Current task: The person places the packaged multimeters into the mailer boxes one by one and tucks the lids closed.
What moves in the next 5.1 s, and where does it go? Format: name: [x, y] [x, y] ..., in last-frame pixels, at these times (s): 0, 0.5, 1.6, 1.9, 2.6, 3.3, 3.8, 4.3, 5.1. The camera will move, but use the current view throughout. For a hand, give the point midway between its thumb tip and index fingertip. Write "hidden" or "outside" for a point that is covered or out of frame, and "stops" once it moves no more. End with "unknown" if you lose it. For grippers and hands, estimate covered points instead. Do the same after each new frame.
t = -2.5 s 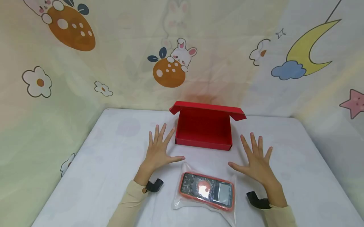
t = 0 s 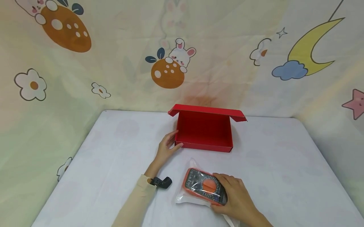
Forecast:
bagged orange multimeter: [209, 189] [211, 177] [216, 155] [215, 152] [213, 142] [211, 138] [208, 134] [203, 131] [198, 128]
right hand: [212, 192] [214, 182] [220, 160] [220, 155] [217, 147] [213, 141] [209, 138] [205, 133] [199, 130]

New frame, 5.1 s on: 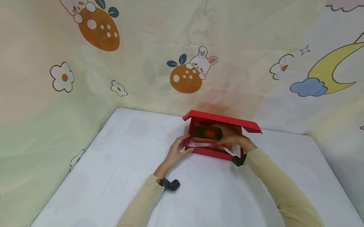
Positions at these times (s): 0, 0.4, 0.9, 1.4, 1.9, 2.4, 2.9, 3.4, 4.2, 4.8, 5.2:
bagged orange multimeter: [211, 134] [210, 134] [213, 133] [217, 134] [232, 140] stops
left hand: [193, 143] [192, 143] [193, 143] [189, 140] [187, 132] [193, 122] [198, 117] [198, 119] [195, 126] [194, 114] [194, 116]
right hand: [211, 137] [211, 137] [213, 138] [221, 137] [257, 145] [257, 137] [256, 130] [255, 130] [264, 129] [266, 124] [259, 130]

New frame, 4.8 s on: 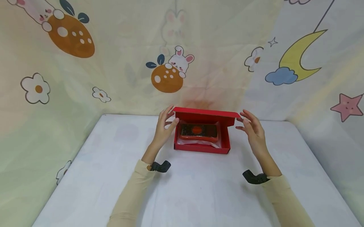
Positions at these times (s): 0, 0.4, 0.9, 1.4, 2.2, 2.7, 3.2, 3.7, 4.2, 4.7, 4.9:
left hand: [177, 113] [177, 114] [177, 122] [177, 129] [176, 137] [176, 142] [176, 147] [176, 151] stops
right hand: [244, 116] [238, 122] [238, 129] [236, 136] [235, 145] [234, 149] [234, 154] [232, 158] stops

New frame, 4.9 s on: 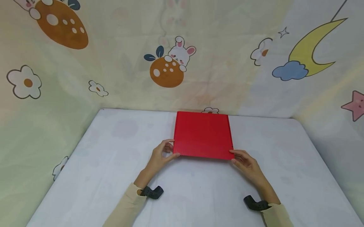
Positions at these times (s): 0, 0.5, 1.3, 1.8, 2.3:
right hand: [233, 158] [235, 153] [231, 149] stops

